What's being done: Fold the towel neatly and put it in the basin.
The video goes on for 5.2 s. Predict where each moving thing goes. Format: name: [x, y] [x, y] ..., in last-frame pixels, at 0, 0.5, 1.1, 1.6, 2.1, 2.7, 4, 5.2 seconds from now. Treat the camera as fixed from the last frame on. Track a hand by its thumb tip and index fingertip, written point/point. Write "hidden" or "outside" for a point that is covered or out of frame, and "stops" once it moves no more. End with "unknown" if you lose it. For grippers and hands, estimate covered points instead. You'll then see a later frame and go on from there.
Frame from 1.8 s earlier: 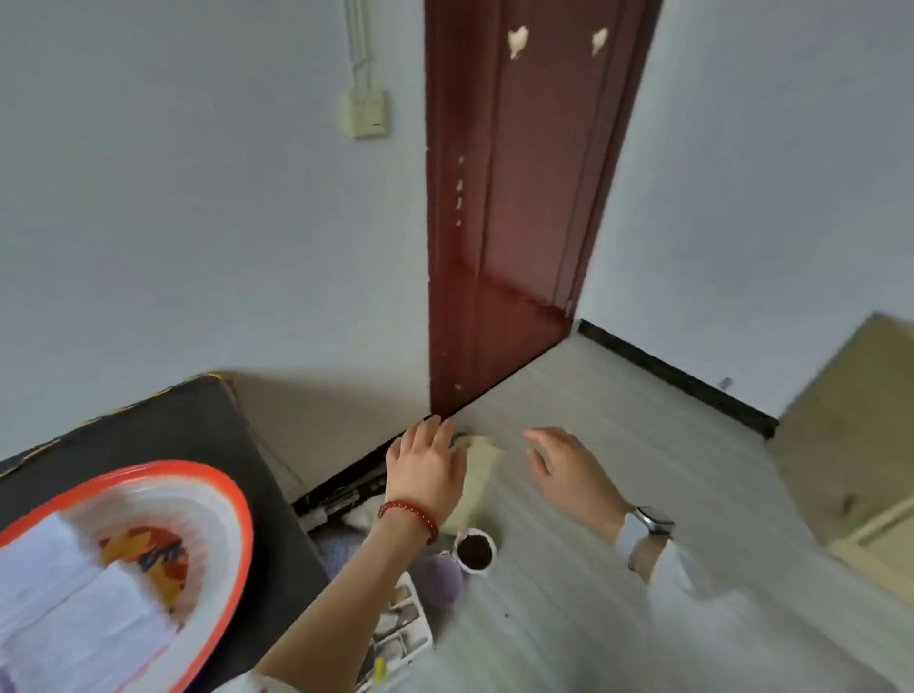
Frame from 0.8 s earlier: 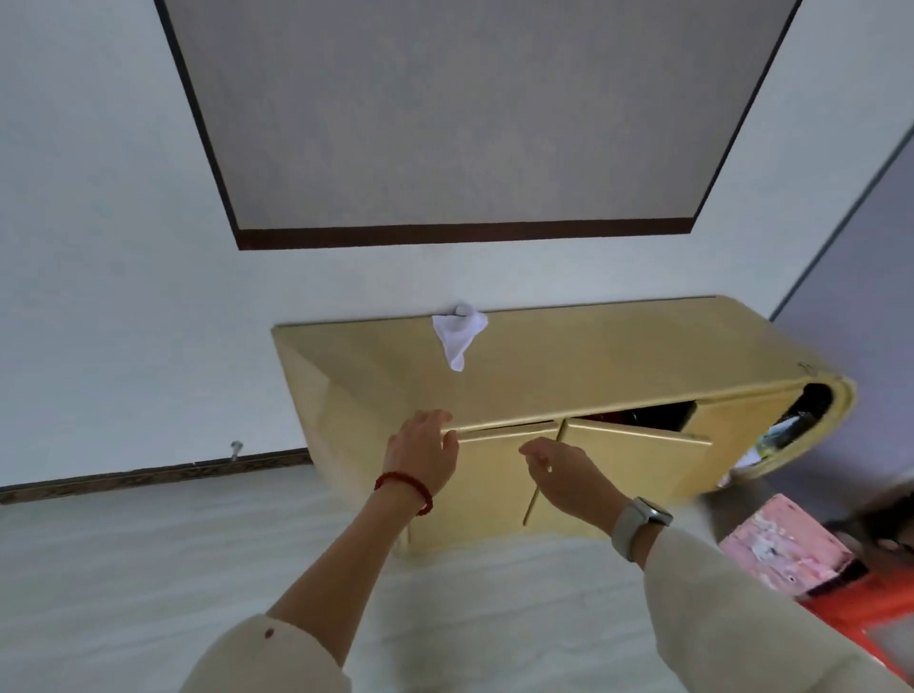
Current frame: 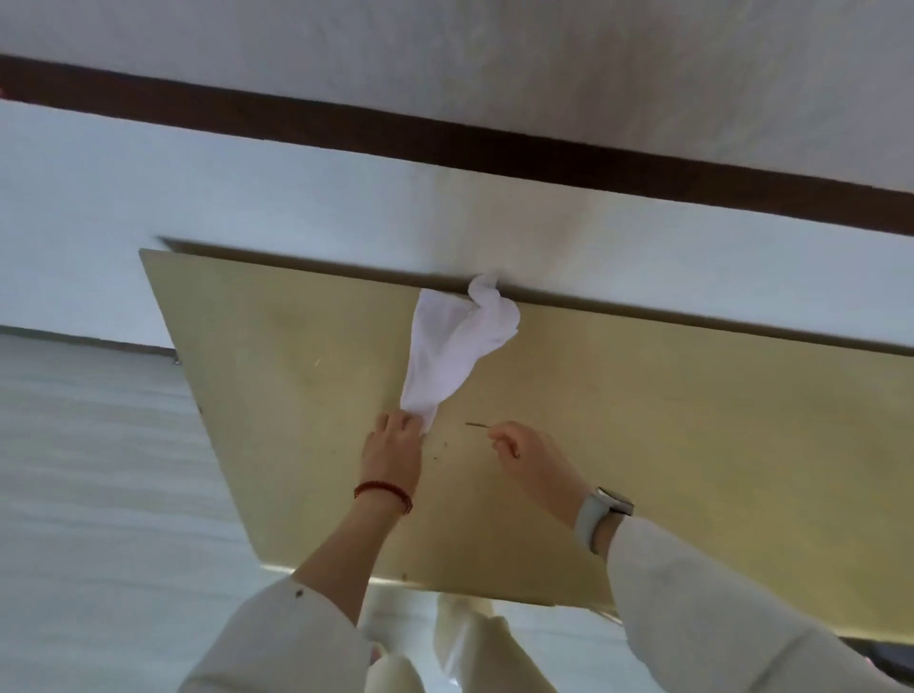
small white towel: [451, 343] [429, 396] [398, 447] [502, 316] [585, 499] [589, 306] [561, 444] [565, 444]
left hand: [408, 434]/[412, 427] [408, 346]/[440, 350] [321, 317]/[359, 300] [343, 282]/[370, 256] [506, 563]/[505, 561] [482, 356]/[487, 342] [469, 406]/[469, 402] [471, 414]/[476, 411]
right hand: [500, 441]/[488, 435] [433, 376]/[426, 347] [449, 406]/[453, 419] [717, 262]/[696, 255] [690, 510]/[677, 519] [753, 301]/[743, 294] [640, 390]/[633, 393] [642, 392]/[635, 394]

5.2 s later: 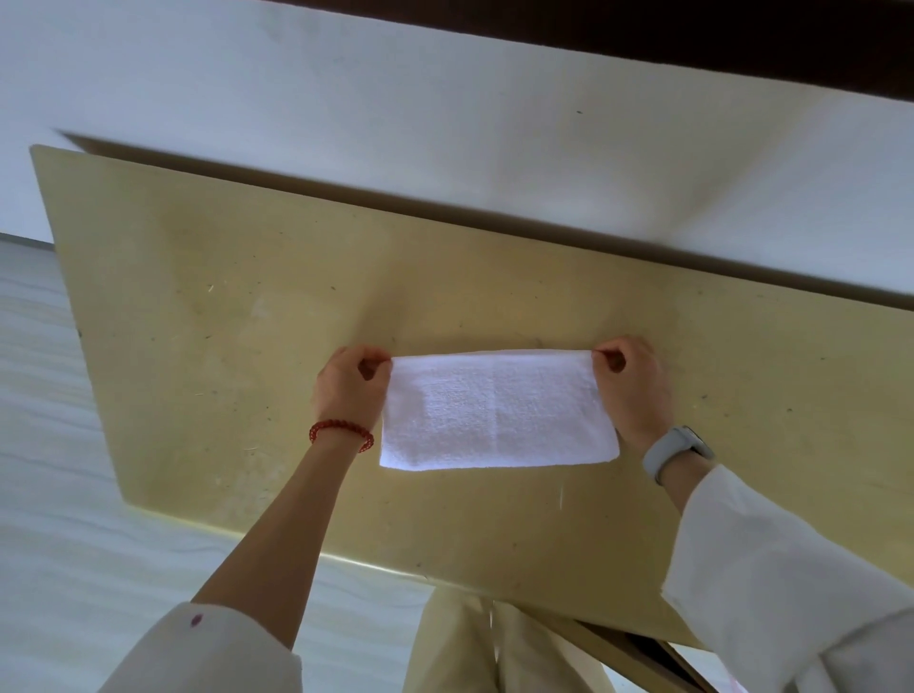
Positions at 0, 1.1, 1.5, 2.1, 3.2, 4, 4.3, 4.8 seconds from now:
small white towel: [497, 409] [496, 409] [495, 409] [493, 407] [474, 428] [488, 418] [492, 423] [467, 390]
left hand: [382, 363]/[388, 360] [460, 341]/[466, 349] [459, 350]/[464, 358] [471, 404]/[469, 368] [368, 412]/[363, 411] [367, 400]/[361, 401] [372, 401]/[361, 364] [362, 339]/[353, 340]
right hand: [603, 353]/[596, 355] [537, 345]/[529, 354] [535, 345]/[527, 354] [513, 408]/[506, 368] [444, 347]/[426, 325] [418, 328]/[411, 326] [412, 337]/[405, 337] [420, 287]/[406, 289]

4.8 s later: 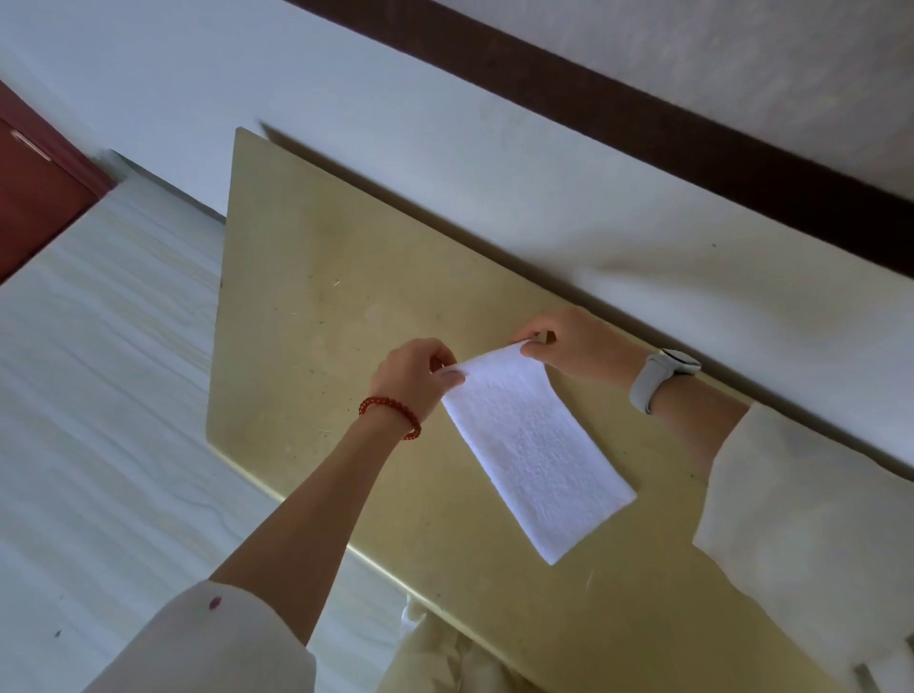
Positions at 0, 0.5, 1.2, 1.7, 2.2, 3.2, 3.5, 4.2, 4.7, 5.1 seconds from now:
small white towel: [536, 446] [508, 416] [511, 422] [511, 423] [500, 427] [510, 419] [532, 436] [543, 447] [551, 447] [474, 422]
left hand: [457, 369]/[450, 368] [462, 427]/[463, 417] [482, 491]/[488, 487] [482, 496]/[495, 491] [456, 445]/[461, 422] [459, 448]/[467, 431] [523, 498]/[509, 499] [524, 425]/[514, 387] [516, 446]/[495, 408] [438, 436]/[456, 396]
right hand: [523, 342]/[509, 339] [553, 404]/[540, 395] [580, 457]/[570, 454] [589, 469]/[570, 462] [538, 424]/[524, 404] [542, 484]/[520, 465] [607, 443]/[576, 427] [576, 448]/[593, 455] [601, 422]/[597, 407] [538, 362]/[521, 332]

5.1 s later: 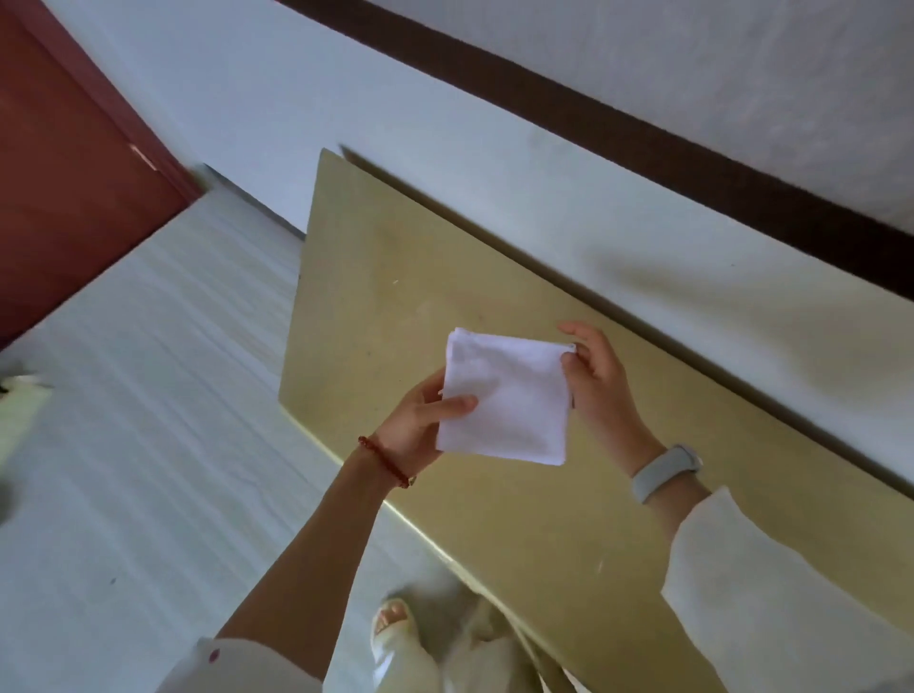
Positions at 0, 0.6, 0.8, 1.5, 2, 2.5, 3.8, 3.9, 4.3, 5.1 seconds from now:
small white towel: [507, 397] outside hidden hidden hidden hidden outside outside outside outside
left hand: [477, 402]/[494, 373] outside outside unknown
right hand: [567, 353]/[553, 326] outside outside unknown

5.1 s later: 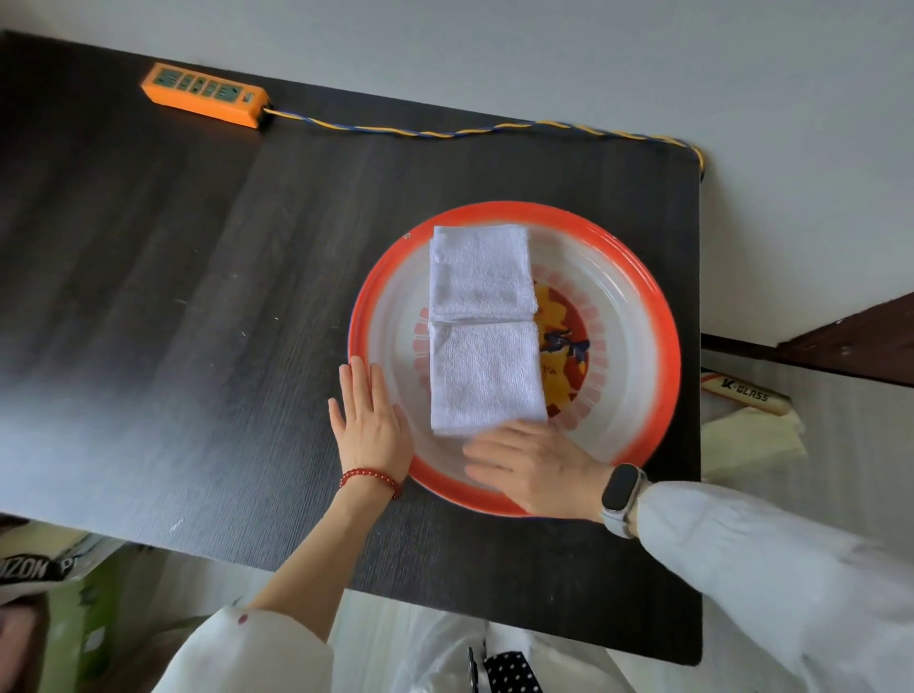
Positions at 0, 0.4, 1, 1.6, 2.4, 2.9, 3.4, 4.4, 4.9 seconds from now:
small white towel: [486, 377] [486, 377] [486, 377] [486, 377] [491, 363] stops
left hand: [388, 406]/[370, 363] [384, 411]/[369, 364] [387, 411]/[380, 365] [398, 398]/[393, 362] [439, 325]/[461, 331] [428, 342]/[448, 354] [444, 350]/[449, 358] [429, 253]/[448, 265] [435, 232]/[452, 241]
right hand: [493, 462]/[479, 467] [468, 460]/[450, 427] [475, 453]/[461, 434] [482, 416]/[495, 442] [559, 335]/[536, 356] [557, 367]/[537, 374] [550, 378]/[538, 377] [556, 241]/[533, 265] [535, 223]/[529, 243]

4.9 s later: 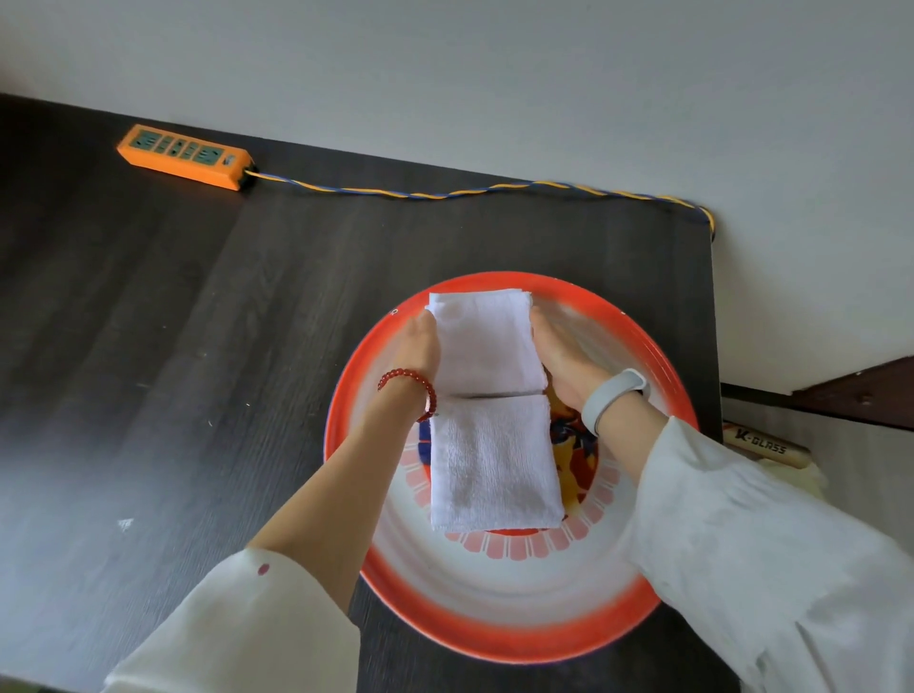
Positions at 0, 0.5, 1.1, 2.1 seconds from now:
left hand: [424, 313]/[443, 319] [459, 348]/[451, 298] [445, 409]/[415, 384] [464, 484]/[452, 423]
right hand: [535, 304]/[528, 328] [488, 352]/[492, 303] [543, 397]/[546, 378] [502, 485]/[511, 427]

